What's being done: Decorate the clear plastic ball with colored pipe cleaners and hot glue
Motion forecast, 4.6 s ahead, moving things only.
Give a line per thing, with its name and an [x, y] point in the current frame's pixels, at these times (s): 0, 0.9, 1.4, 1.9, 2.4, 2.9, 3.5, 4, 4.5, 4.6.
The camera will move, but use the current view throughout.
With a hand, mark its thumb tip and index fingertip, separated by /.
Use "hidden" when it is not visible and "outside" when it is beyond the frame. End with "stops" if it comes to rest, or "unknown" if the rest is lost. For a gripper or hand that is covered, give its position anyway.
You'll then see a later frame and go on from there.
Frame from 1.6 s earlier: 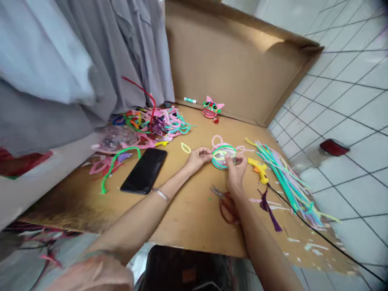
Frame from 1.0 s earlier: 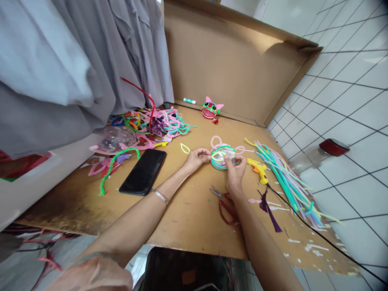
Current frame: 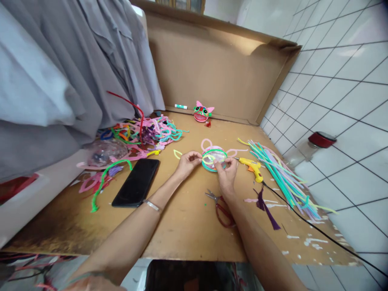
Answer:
left hand: [205, 160]/[200, 159] [206, 161]/[202, 160] [205, 161]/[203, 160] [204, 160]/[203, 162] [211, 161]/[202, 162] [210, 160]/[200, 158] [212, 161]/[202, 160] [214, 162]/[206, 151] stops

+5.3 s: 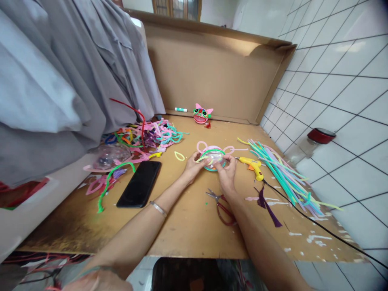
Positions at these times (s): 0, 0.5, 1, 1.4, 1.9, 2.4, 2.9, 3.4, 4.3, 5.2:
yellow hot glue gun: [253, 166] [253, 166] [253, 166] [251, 162] [253, 163] [263, 150] [241, 159] stops
left hand: [212, 159]/[206, 154] [210, 160]/[203, 154] [210, 159]/[203, 157] [210, 159]/[204, 158] [209, 158]/[204, 159] [209, 156]/[204, 158] [212, 157]/[208, 161] stops
right hand: [216, 161]/[224, 157] [220, 162]/[225, 158] [230, 159]/[234, 155] [244, 164]/[256, 167] [251, 165]/[262, 165] [253, 155]/[254, 160] [235, 163]/[242, 162] [238, 164]/[243, 163] stops

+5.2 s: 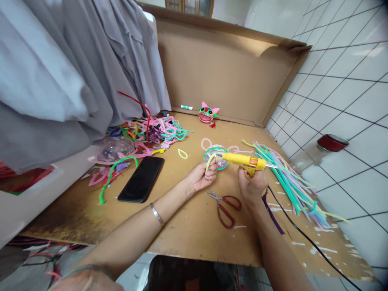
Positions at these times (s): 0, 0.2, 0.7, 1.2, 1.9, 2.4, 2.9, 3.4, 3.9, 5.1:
yellow pipe cleaner loop: [210, 162] [210, 162] [210, 162] [211, 162] [205, 154] stops
yellow hot glue gun: [247, 162] [248, 162] [252, 162] [251, 162] [237, 169] stops
left hand: [215, 161]/[214, 163] [214, 161]/[214, 163] [216, 159]/[213, 162] [218, 156]/[216, 163] [211, 149]/[207, 154] stops
right hand: [244, 167]/[247, 168] [244, 167]/[248, 167] [246, 166]/[250, 167] [246, 166]/[251, 168] [236, 172]/[240, 173] stops

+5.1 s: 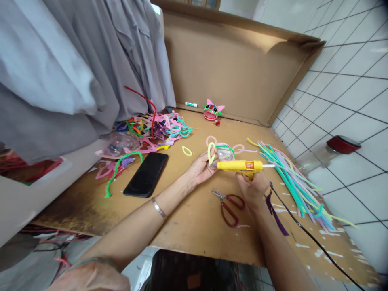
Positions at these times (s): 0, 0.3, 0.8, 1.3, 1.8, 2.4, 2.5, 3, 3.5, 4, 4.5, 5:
yellow pipe cleaner loop: [212, 154] [212, 154] [212, 154] [209, 150] [202, 152] [208, 157] [208, 157] [211, 158] [214, 161] [214, 162] [215, 160] [220, 153]
yellow hot glue gun: [243, 167] [246, 166] [245, 166] [267, 158] [258, 164] [258, 175] stops
left hand: [217, 147]/[215, 154] [219, 149]/[215, 155] [219, 148]/[215, 154] [216, 148]/[212, 151] [209, 147]/[203, 151] [211, 154]/[210, 155] [210, 153]/[210, 155] [212, 154]/[210, 157] [215, 156]/[211, 161] [215, 157]/[213, 161] [205, 144]/[206, 149] [206, 151]/[205, 150]
right hand: [242, 171]/[244, 172] [243, 171]/[246, 172] [242, 171]/[245, 171] [255, 163]/[261, 167] [252, 168]/[261, 170] [231, 159]/[228, 160] [224, 157]/[220, 157] [219, 161]/[218, 160] [220, 162]/[219, 163] [222, 161]/[221, 165] [227, 161]/[224, 163] [232, 153]/[229, 154]

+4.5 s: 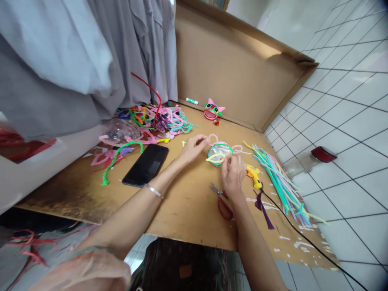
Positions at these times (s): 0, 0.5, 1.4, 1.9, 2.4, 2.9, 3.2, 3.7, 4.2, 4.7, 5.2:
yellow pipe cleaner loop: [215, 158] [221, 151] [220, 155] stops
left hand: [208, 141]/[208, 146] [208, 148]/[206, 148] [214, 162]/[212, 154] [212, 159]/[215, 150] [214, 163]/[220, 148] [216, 160]/[221, 147] [218, 158]/[221, 147] [218, 159]/[218, 147] stops
right hand: [227, 159]/[224, 161] [232, 152]/[229, 153] [232, 157]/[228, 158] [231, 158]/[228, 156] [229, 161]/[227, 158] [229, 161]/[228, 157] [229, 161]/[227, 157] [230, 161]/[227, 159] stops

